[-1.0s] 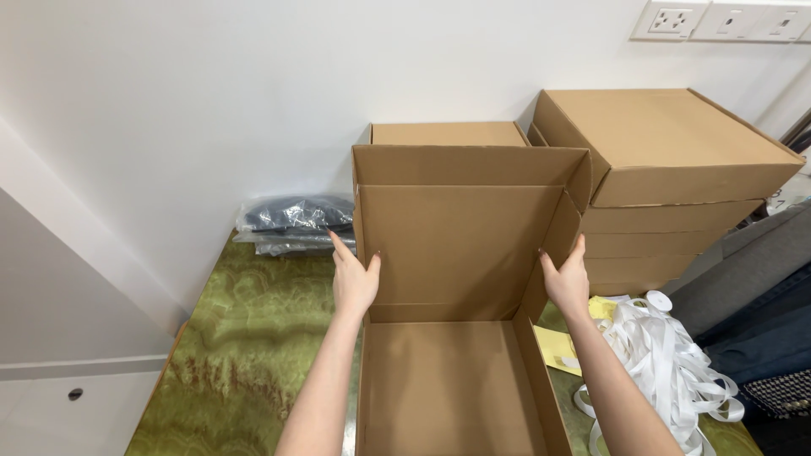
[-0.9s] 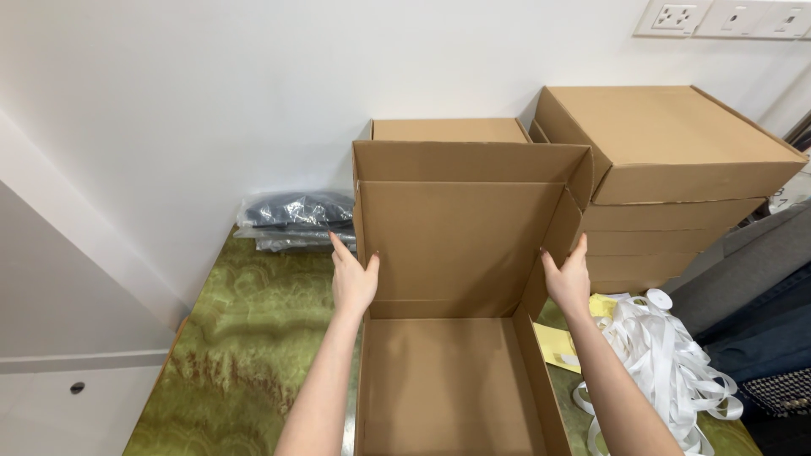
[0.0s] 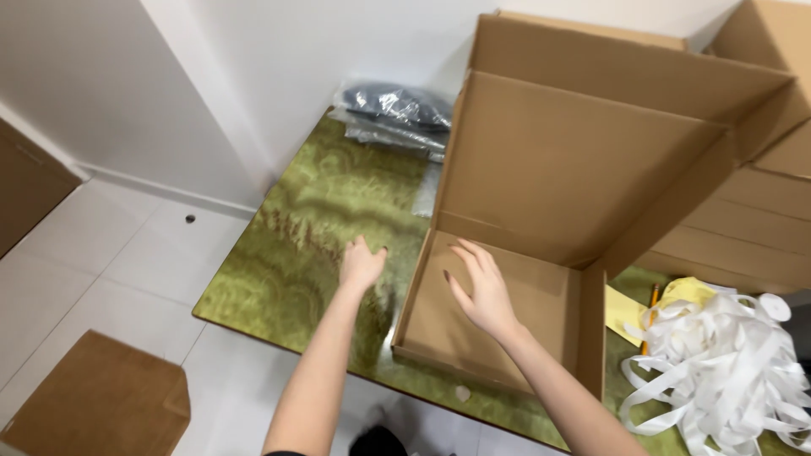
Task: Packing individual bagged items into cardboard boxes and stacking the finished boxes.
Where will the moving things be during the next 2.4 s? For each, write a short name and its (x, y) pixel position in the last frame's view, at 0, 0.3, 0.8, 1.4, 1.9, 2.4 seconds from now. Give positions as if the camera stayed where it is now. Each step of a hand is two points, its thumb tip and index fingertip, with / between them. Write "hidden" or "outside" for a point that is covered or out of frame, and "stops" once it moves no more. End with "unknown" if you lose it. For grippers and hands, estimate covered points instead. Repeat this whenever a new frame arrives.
dark item in clear plastic bag: (397, 104) (397, 104) (397, 104) (395, 102) (401, 110) (377, 101)
left hand: (385, 251)/(362, 240) (334, 209)/(318, 202) (314, 111)/(312, 115) (337, 86)/(334, 101) (352, 94)/(344, 101) (323, 88)/(320, 92)
right hand: (447, 277)/(450, 248) (376, 227)/(376, 200) (398, 127)/(421, 123) (431, 96)/(449, 116) (437, 106)/(445, 116) (410, 94)/(417, 100)

